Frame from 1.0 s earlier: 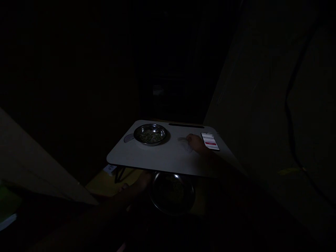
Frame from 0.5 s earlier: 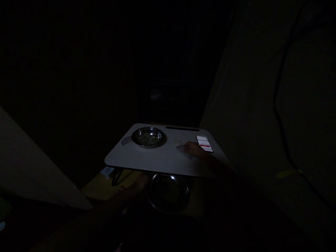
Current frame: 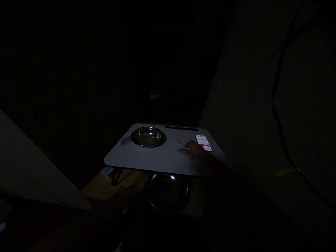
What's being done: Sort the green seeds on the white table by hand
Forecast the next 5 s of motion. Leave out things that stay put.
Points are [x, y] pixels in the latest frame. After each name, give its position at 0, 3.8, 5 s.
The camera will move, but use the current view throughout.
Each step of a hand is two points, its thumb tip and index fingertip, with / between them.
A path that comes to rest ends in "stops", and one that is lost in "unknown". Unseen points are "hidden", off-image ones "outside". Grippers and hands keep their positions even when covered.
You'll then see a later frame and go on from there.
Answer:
right hand: [184, 152]/[185, 148] [163, 150]/[164, 152] [162, 149]/[164, 150]

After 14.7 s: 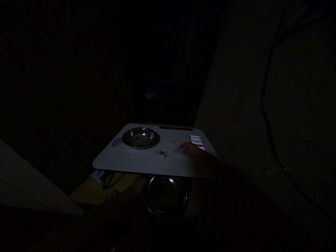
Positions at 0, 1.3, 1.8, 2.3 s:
clear plastic protractor: [181, 150] [173, 164] [174, 159] [177, 154]
right hand: [184, 151]/[180, 148] [174, 165]/[171, 162] [176, 160]/[175, 158] [180, 155]/[178, 152]

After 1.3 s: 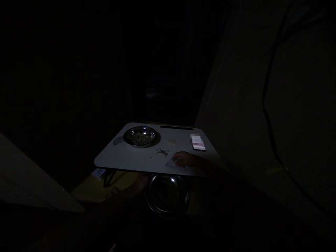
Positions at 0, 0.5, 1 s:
clear plastic protractor: [174, 162] [175, 157] [179, 153]
right hand: [176, 164]/[172, 161] [178, 158]/[176, 156] [181, 154]/[179, 151]

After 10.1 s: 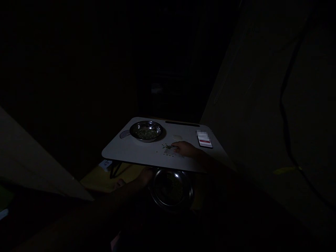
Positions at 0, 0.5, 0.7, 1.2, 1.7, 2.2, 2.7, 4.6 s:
clear plastic protractor: [174, 150] [172, 158] [170, 162] [171, 157] [169, 153] [166, 158] [167, 162] [176, 155]
right hand: [174, 151]/[171, 146] [175, 157]/[171, 152] [173, 162]/[169, 157] [175, 157]/[171, 153] [171, 153]/[167, 148] [168, 158]/[164, 153] [169, 161]/[166, 157] [178, 154]/[176, 151]

